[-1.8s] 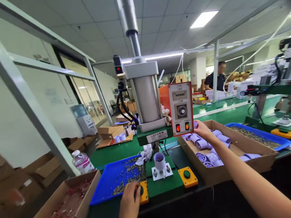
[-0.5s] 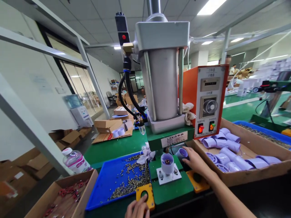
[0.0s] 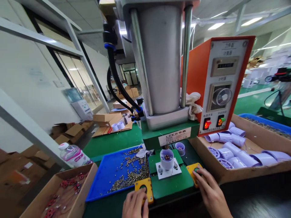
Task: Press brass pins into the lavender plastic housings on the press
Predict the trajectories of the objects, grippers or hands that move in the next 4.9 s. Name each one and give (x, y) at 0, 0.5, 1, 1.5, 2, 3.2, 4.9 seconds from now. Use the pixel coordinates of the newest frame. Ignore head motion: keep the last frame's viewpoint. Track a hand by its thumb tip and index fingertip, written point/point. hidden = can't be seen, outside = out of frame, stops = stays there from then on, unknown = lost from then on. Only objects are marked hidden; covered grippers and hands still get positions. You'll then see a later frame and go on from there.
right hand: (198, 182)/(192, 172) (198, 177)/(192, 172) (207, 195)/(195, 175) (206, 190)/(197, 171) (205, 189)/(196, 171) (164, 165)/(164, 147) (198, 180)/(193, 172)

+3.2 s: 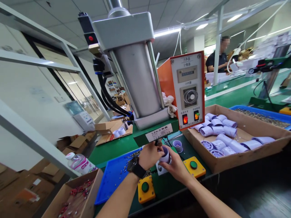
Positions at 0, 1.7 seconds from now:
left hand: (162, 152)/(162, 153) (148, 195)/(150, 185)
right hand: (161, 163)/(160, 146) (195, 173)/(190, 166)

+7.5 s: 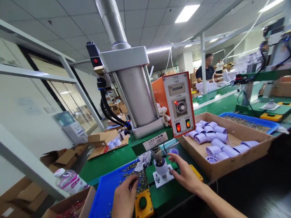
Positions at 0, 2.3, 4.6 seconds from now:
left hand: (138, 180)/(139, 179) (139, 187)/(142, 184) (146, 205)/(148, 204)
right hand: (172, 171)/(167, 156) (179, 174)/(174, 170) (209, 146)/(207, 146)

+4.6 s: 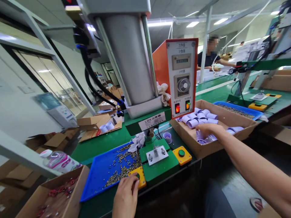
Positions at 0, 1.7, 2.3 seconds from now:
left hand: (138, 180)/(139, 180) (137, 190)/(140, 191) (135, 196)/(141, 192)
right hand: (199, 131)/(197, 130) (152, 149)/(152, 137) (149, 151)/(149, 140)

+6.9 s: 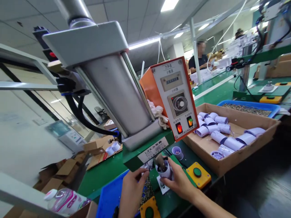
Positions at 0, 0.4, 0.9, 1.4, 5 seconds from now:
left hand: (148, 172)/(150, 174) (160, 168)/(162, 167) (167, 173)/(165, 171) outside/(157, 211) unknown
right hand: (164, 180)/(161, 159) (165, 181)/(160, 159) (166, 180)/(161, 162) (199, 184)/(196, 177) unknown

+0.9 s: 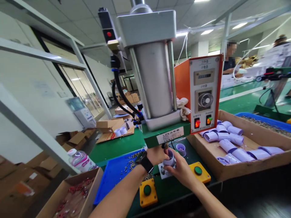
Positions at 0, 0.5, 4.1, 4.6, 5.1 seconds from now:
left hand: (169, 159)/(167, 157) (149, 197)/(153, 186) unknown
right hand: (167, 165)/(165, 150) (196, 177)/(194, 171) unknown

